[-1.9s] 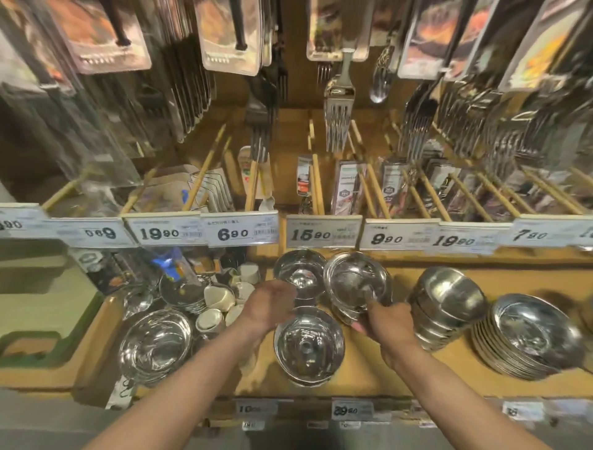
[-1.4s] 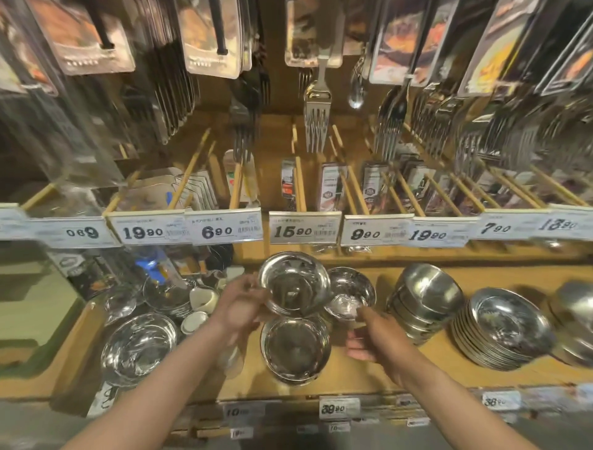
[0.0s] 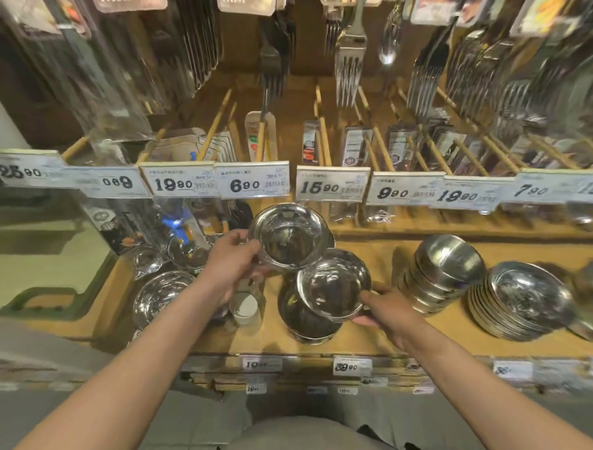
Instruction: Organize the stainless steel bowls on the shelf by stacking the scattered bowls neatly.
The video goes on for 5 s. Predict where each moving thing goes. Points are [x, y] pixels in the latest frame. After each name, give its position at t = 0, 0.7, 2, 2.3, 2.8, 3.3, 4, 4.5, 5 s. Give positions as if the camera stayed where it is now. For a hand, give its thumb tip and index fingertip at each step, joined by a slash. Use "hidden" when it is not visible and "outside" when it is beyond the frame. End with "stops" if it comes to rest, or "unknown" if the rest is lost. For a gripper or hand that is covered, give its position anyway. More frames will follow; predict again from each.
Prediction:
shallow rimmed steel bowl: [290, 236] [311, 264] [546, 290] [542, 290] [533, 289] stops
deep straight-sided steel bowl: [307, 241] [307, 241] [307, 241] [307, 241] [307, 241] [307, 241] [307, 247] [321, 241] [347, 242]
left hand: [262, 250]/[262, 241] [282, 271]/[281, 262] [523, 289]/[525, 297] [513, 295]/[518, 307] [527, 303]/[529, 309] [378, 272]/[388, 270] [255, 259]/[265, 253] [271, 242]/[281, 235] [313, 229]/[330, 233]
right hand: [351, 296]/[352, 290] [361, 280]/[364, 283] [576, 303]/[568, 301] [574, 298]/[564, 299] [592, 293]/[582, 288] [431, 306]/[427, 310] [322, 252]/[324, 257] [338, 229]/[334, 230] [372, 257]/[358, 254]

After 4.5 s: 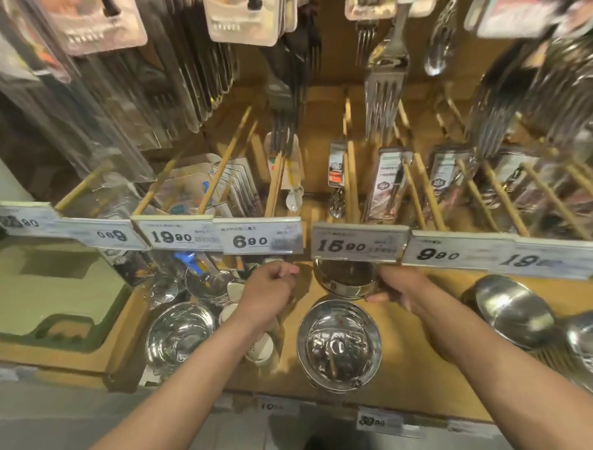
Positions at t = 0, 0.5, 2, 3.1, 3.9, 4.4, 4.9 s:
deep straight-sided steel bowl: [347, 276] [377, 291] outside outside outside outside outside
shallow rimmed steel bowl: hidden hidden [499, 336] [578, 333] outside outside outside
left hand: [290, 278]/[301, 270] [333, 293]/[357, 275] [496, 350]/[501, 343] [579, 347]/[569, 348] outside outside outside
right hand: [368, 262]/[362, 264] [407, 307]/[390, 301] outside outside outside outside outside

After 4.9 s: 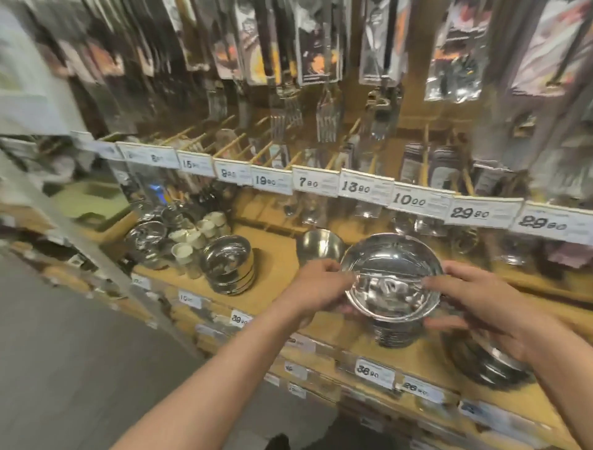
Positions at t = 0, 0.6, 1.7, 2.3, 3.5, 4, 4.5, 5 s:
deep straight-sided steel bowl: [392, 277] [227, 242] [222, 248] [228, 248] [268, 228] [263, 231] stops
stack of deep steel bowls: [229, 263] [229, 263] [229, 263] [227, 277] [267, 252] [264, 257] stops
shallow rimmed steel bowl: hidden hidden hidden hidden [219, 267] [219, 267] [220, 269] [228, 284]
left hand: [355, 284]/[354, 281] [195, 248]/[197, 252] [203, 250]/[206, 252] [203, 239]/[216, 249] [248, 212]/[259, 224] [245, 219]/[254, 231] [215, 265]/[220, 253] [221, 283]/[227, 273]
right hand: [417, 283]/[412, 270] [244, 243]/[245, 245] [234, 242]/[232, 247] [245, 236]/[243, 245] [283, 219]/[278, 224] [277, 219]/[270, 224] [231, 279]/[244, 271] [247, 303]/[254, 290]

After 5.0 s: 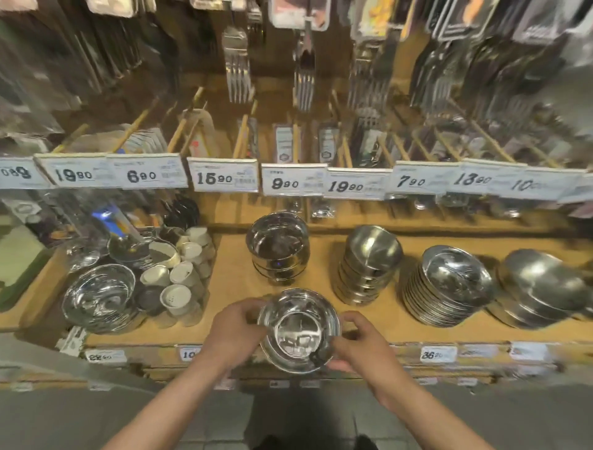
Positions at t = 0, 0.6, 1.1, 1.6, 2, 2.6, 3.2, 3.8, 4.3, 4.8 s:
deep straight-sided steel bowl: [278, 238] [278, 238] [278, 238] [278, 238] [278, 238] [278, 238] [278, 238] [278, 238] [278, 240] [270, 250]
stack of deep steel bowls: [280, 268] [280, 268] [280, 268] [280, 268] [280, 268] [280, 268] [280, 268] [280, 268] [280, 272] [274, 283]
shallow rimmed steel bowl: [298, 330] [499, 283] [476, 271] [469, 273] [464, 272] [459, 271] [444, 272] [444, 272] [444, 272] hidden
left hand: [273, 328]/[277, 313] [477, 288]/[462, 285] [442, 265]/[440, 262] [433, 268]/[437, 271] [432, 274]/[431, 274] [433, 276]/[424, 269] [399, 268]/[395, 266] [250, 262]/[253, 269] [261, 248]/[256, 253] [252, 260]/[252, 264]
right hand: [326, 343]/[326, 323] [518, 302]/[511, 280] [493, 288]/[504, 284] [496, 286]/[504, 286] [495, 276]/[494, 280] [493, 281]/[500, 283] [474, 254]/[461, 246] [305, 250]/[306, 255] [297, 237]/[292, 249] [291, 252]/[288, 263]

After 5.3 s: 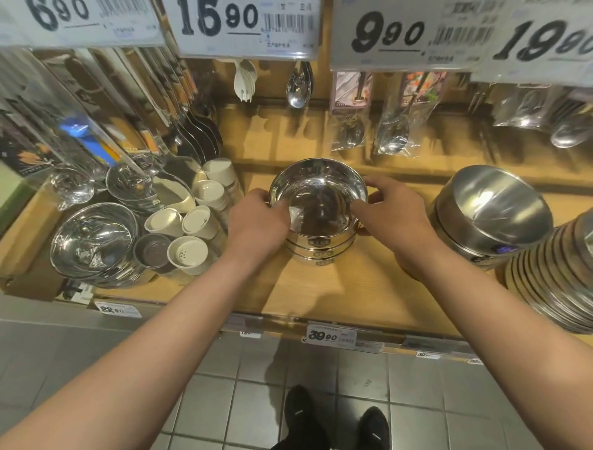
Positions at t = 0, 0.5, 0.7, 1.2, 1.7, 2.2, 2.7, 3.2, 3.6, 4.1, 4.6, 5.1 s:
deep straight-sided steel bowl: [319, 198] [319, 197] [320, 198] [320, 197] [319, 199] [289, 182] [263, 177] [265, 179] [261, 179] [266, 180] stops
stack of deep steel bowls: [320, 244] [319, 246] [320, 246] [321, 246] [319, 247] [292, 229] [270, 223] stops
stack of small brushed steel bowls: [489, 217] [489, 217] [489, 217] [489, 217] [489, 217] [489, 217] [489, 217] [489, 217] [489, 217] [489, 217] [485, 230] [422, 199]
left hand: [281, 200]/[282, 208] [275, 201]/[285, 205] [276, 199]/[285, 201] [275, 203]/[286, 211] [271, 191]/[297, 209] [251, 177]/[267, 189] [224, 193]/[238, 199] [226, 191]/[236, 200] [223, 198]/[232, 206] [363, 262]/[371, 259] [438, 214]/[451, 222] [375, 194]/[409, 204]
right hand: [352, 199]/[347, 183] [352, 201]/[343, 181] [352, 201]/[347, 180] [358, 194]/[344, 197] [361, 176]/[340, 190] [329, 167]/[311, 177] [307, 164]/[290, 178] [297, 172]/[306, 163] [322, 193]/[329, 184] [539, 309]/[524, 303] [525, 230]/[508, 233] [467, 183]/[426, 189]

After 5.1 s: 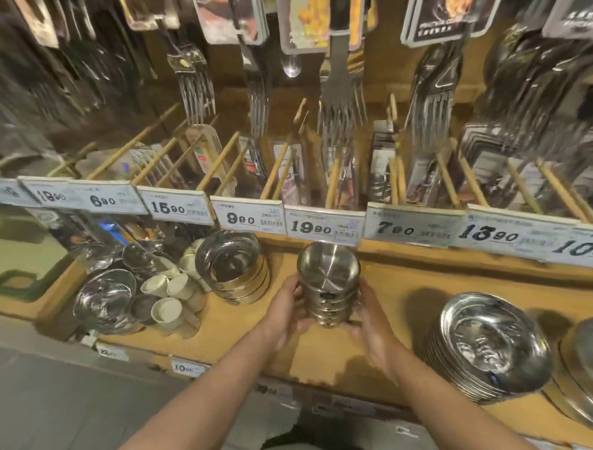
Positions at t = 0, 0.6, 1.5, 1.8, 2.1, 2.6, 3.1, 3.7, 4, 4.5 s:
stack of small brushed steel bowls: [328, 282] [313, 275] [314, 269] [314, 269] [314, 269] [321, 274] [393, 288] stops
left hand: [302, 275]/[323, 284] [288, 256]/[306, 265] [282, 271]/[291, 278] [305, 290]/[315, 302] [279, 275]/[281, 278] [296, 259]/[311, 271] [366, 264]/[381, 272] [358, 282]/[363, 283] [363, 337]/[369, 339] [503, 429]/[490, 428]
right hand: [354, 274]/[335, 274] [342, 266]/[325, 263] [360, 278]/[357, 273] [386, 332]/[377, 326] [391, 309]/[381, 306] [348, 258]/[331, 258] [422, 299]/[391, 285] [416, 315]/[400, 305] [418, 379]/[404, 371] outside

